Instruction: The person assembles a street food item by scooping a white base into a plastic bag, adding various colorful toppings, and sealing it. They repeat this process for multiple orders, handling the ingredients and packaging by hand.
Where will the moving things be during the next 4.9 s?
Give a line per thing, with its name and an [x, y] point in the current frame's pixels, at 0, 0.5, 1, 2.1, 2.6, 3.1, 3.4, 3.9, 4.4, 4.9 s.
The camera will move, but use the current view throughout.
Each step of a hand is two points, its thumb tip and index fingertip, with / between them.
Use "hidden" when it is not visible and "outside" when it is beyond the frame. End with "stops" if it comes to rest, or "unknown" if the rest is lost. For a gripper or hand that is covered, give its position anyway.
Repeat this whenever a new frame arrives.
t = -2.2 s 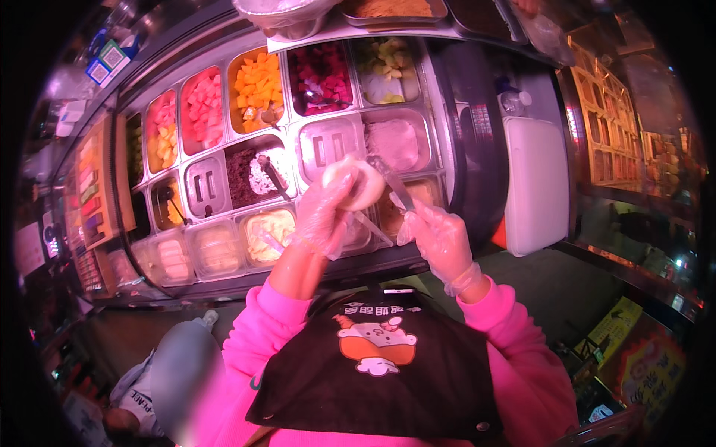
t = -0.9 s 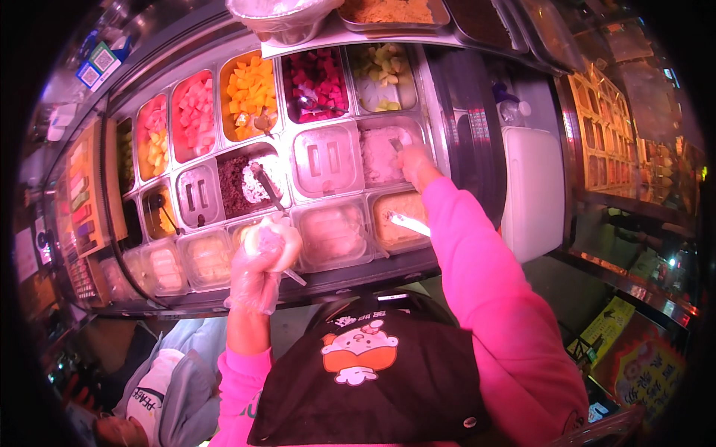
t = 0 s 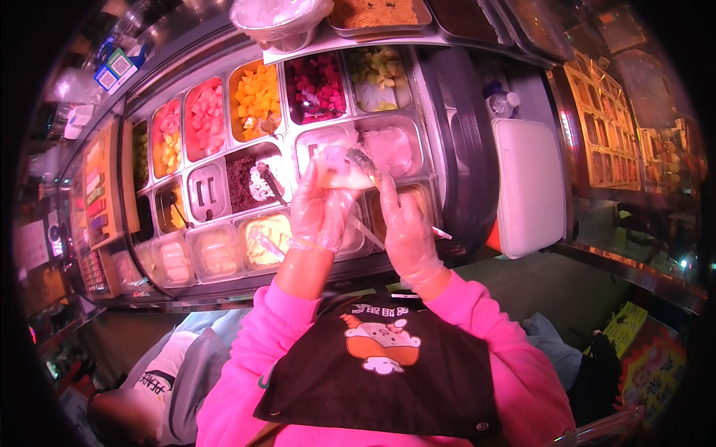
white dough wrapper with fillings: [342, 169] [340, 171] [341, 177] [318, 215] [330, 215] [320, 193] [341, 182] [315, 197] [291, 253] [246, 300]
metal spatula for lilac paste: [367, 169] [379, 190] [384, 199] [408, 160] [407, 146] [396, 139] [348, 182] [319, 235] [392, 169] [361, 168]
left hand: [311, 163]/[327, 150] [350, 174]/[331, 146] [350, 181]/[333, 152] [311, 214]/[310, 192] [300, 207]/[321, 192] [268, 179]/[316, 167] [269, 171]/[341, 155] [305, 199]/[312, 179] [260, 256]/[283, 231] [249, 310]/[242, 280]
right hand: [397, 214]/[387, 177] [393, 225]/[385, 193] [421, 222]/[403, 196] [410, 170]/[409, 169] [405, 157]/[411, 154] [403, 166]/[396, 154] [387, 218]/[374, 187] [354, 250]/[338, 217] [417, 169]/[407, 154] [278, 178]/[288, 176]

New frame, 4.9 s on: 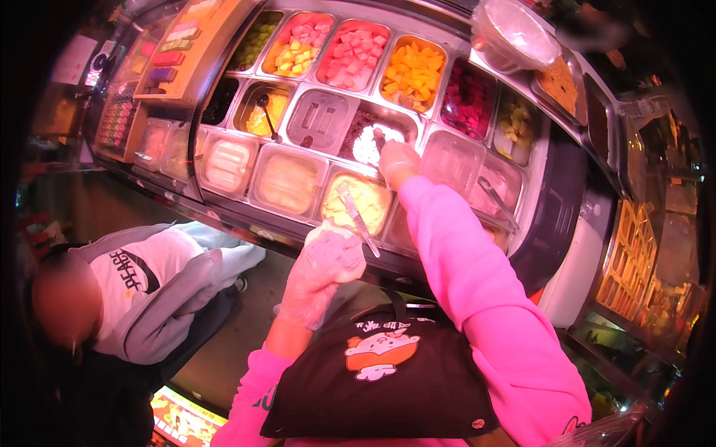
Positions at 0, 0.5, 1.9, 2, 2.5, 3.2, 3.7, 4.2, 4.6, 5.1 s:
white dough wrapper with fillings: [337, 253] [294, 226] [361, 179] [367, 177] [373, 183] [339, 166] [309, 153] [279, 170] [283, 174] [294, 171]
metal spatula for dark purple rice: [380, 141] [372, 144] [430, 143] [432, 149] [401, 196] [370, 175] [326, 190] [381, 139] [375, 140] [397, 139]
left hand: [342, 266]/[337, 229] [294, 243]/[298, 200] [330, 161]/[361, 151] [337, 152]/[370, 147] [374, 164]/[384, 161] [318, 143]/[335, 148] [286, 141]/[298, 131] [274, 179]/[280, 147] [256, 169]/[283, 150] [263, 153]/[298, 144]
right hand: [386, 152]/[392, 155] [378, 146]/[381, 145] [459, 169]/[445, 153] [456, 175]/[442, 154] [430, 233]/[420, 199] [404, 216]/[390, 182] [375, 228]/[352, 200] [396, 146]/[394, 142] [389, 154]/[388, 151] [415, 154]/[409, 150]

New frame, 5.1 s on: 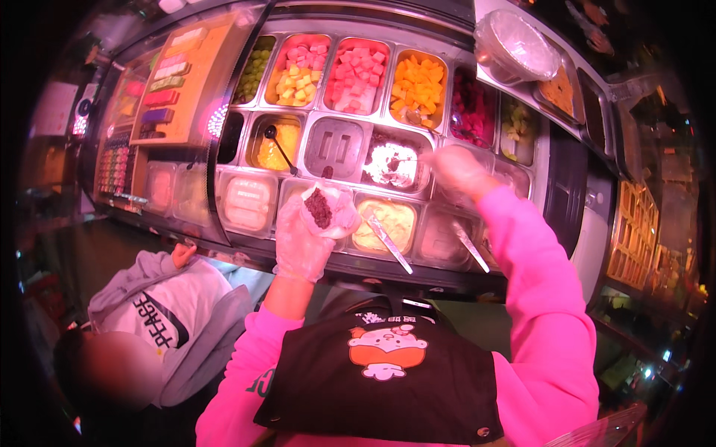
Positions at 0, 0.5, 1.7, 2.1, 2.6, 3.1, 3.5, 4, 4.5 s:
white dough wrapper with fillings: [329, 210] [398, 211] [358, 223] [322, 211] [320, 218] [324, 203] [388, 223] [369, 239] [360, 304]
metal spatula for dark purple rice: [414, 160] [451, 219] [414, 255] [423, 182] [392, 154] [420, 177] [443, 233] [439, 256] [397, 159]
left hand: [295, 196]/[327, 182] [361, 198]/[391, 177] [391, 228]/[350, 194] [338, 215]/[322, 191] [326, 227]/[321, 197] [299, 195]/[319, 179] [391, 217]/[380, 192] [394, 239]/[356, 216] [323, 318]/[351, 271]
right hand: [432, 172]/[425, 167] [466, 257]/[464, 235] [442, 284]/[427, 287] [447, 220]/[437, 199] [403, 169]/[403, 161] [448, 194]/[431, 187] [470, 273]/[465, 246] [478, 305]/[471, 280] [403, 206]/[400, 182]

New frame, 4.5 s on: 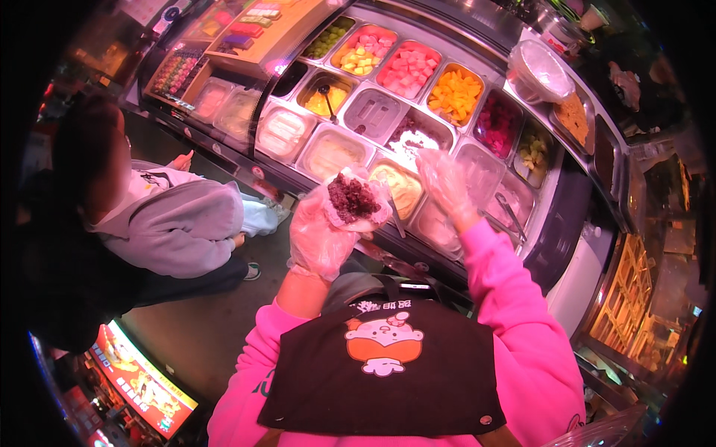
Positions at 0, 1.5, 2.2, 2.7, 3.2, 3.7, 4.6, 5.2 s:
white dough wrapper with fillings: [356, 201] [290, 178] [285, 192] [308, 189] [326, 195] [376, 178] [382, 172] [378, 166]
metal spatula for cream: [397, 218] [397, 218] [397, 218] [416, 209] [389, 205] [396, 175] [432, 191] [439, 197]
left hand: [319, 197]/[358, 172] [262, 165]/[302, 151] [279, 180]/[286, 166] [293, 171]/[310, 165] [290, 171]/[324, 169] [335, 153]/[372, 148] [323, 149]/[370, 137] [321, 150]/[372, 130]
right hand: [416, 167]/[419, 150] [294, 232]/[287, 169] [412, 185]/[416, 193] [414, 207]/[420, 213] [400, 220]/[399, 225] [422, 217]/[417, 191] [462, 239]/[456, 215] [464, 242]/[458, 215]

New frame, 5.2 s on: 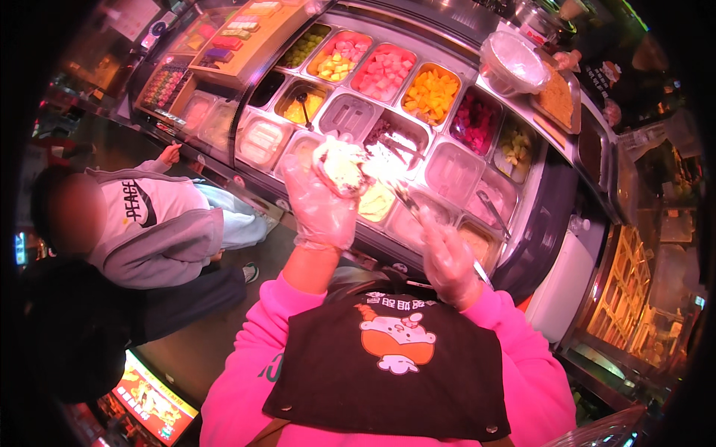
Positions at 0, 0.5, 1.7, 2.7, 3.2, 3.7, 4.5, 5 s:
white dough wrapper with fillings: [341, 169] [313, 156] [202, 197] [211, 183] [213, 181] [216, 187] [221, 199] [222, 196]
metal spatula for cream: [403, 196] [338, 197] hidden hidden hidden hidden [378, 209] [378, 209]
clear plastic pan lid: [219, 125] [219, 125] [227, 124] [266, 144] stops
metal spatula for yellow paste: hidden hidden hidden [237, 134] [253, 125] [236, 139] [250, 127] [250, 134]
left hand: [285, 157]/[334, 134] [256, 150]/[303, 127] [172, 192]/[209, 180] [180, 182]/[217, 168] [183, 183]/[219, 170] [186, 190]/[222, 175] [189, 203]/[224, 184] [190, 200]/[224, 181]
right hand: [434, 240]/[423, 213] [381, 238]/[367, 215] [256, 117]/[260, 111] [251, 133]/[254, 126] [252, 123]/[254, 122] [243, 140]/[247, 141] [264, 122]/[267, 120] [258, 126]/[263, 127]

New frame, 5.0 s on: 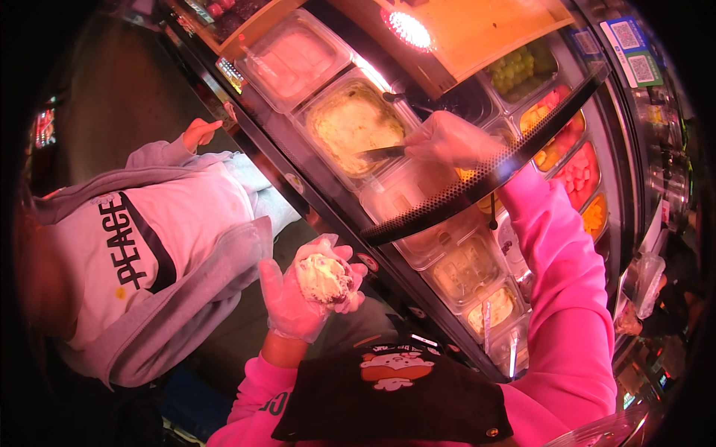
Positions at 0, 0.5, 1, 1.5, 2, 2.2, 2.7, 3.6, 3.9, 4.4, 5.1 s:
white dough wrapper with fillings: [324, 278] [362, 286] [502, 308] [520, 356] [498, 387] [488, 377] [489, 372] [408, 334] [369, 308] [350, 293] [483, 320]
metal spatula for yellow paste: [386, 152] [489, 215] [507, 314] [519, 389] [546, 380] [544, 383] [511, 384] [410, 140] [395, 119] [395, 128] [546, 330]
left hand: [254, 261]/[325, 237] [287, 264]/[367, 238] [439, 298]/[517, 266] [483, 386]/[526, 299] [483, 391]/[520, 350] [469, 385]/[496, 338] [513, 375]/[487, 347] [415, 367]/[410, 282] [370, 343]/[368, 252] [345, 325]/[349, 239] [462, 353]/[492, 269]
right hand: [412, 155]/[411, 152] [503, 210]/[494, 214] [502, 352]/[516, 343] [519, 409]/[528, 413] [566, 398]/[563, 387] [549, 406]/[552, 399] [513, 412]/[512, 397] [434, 152]/[425, 138] [422, 117]/[421, 117] [423, 108]/[432, 122] [554, 375]/[548, 372]

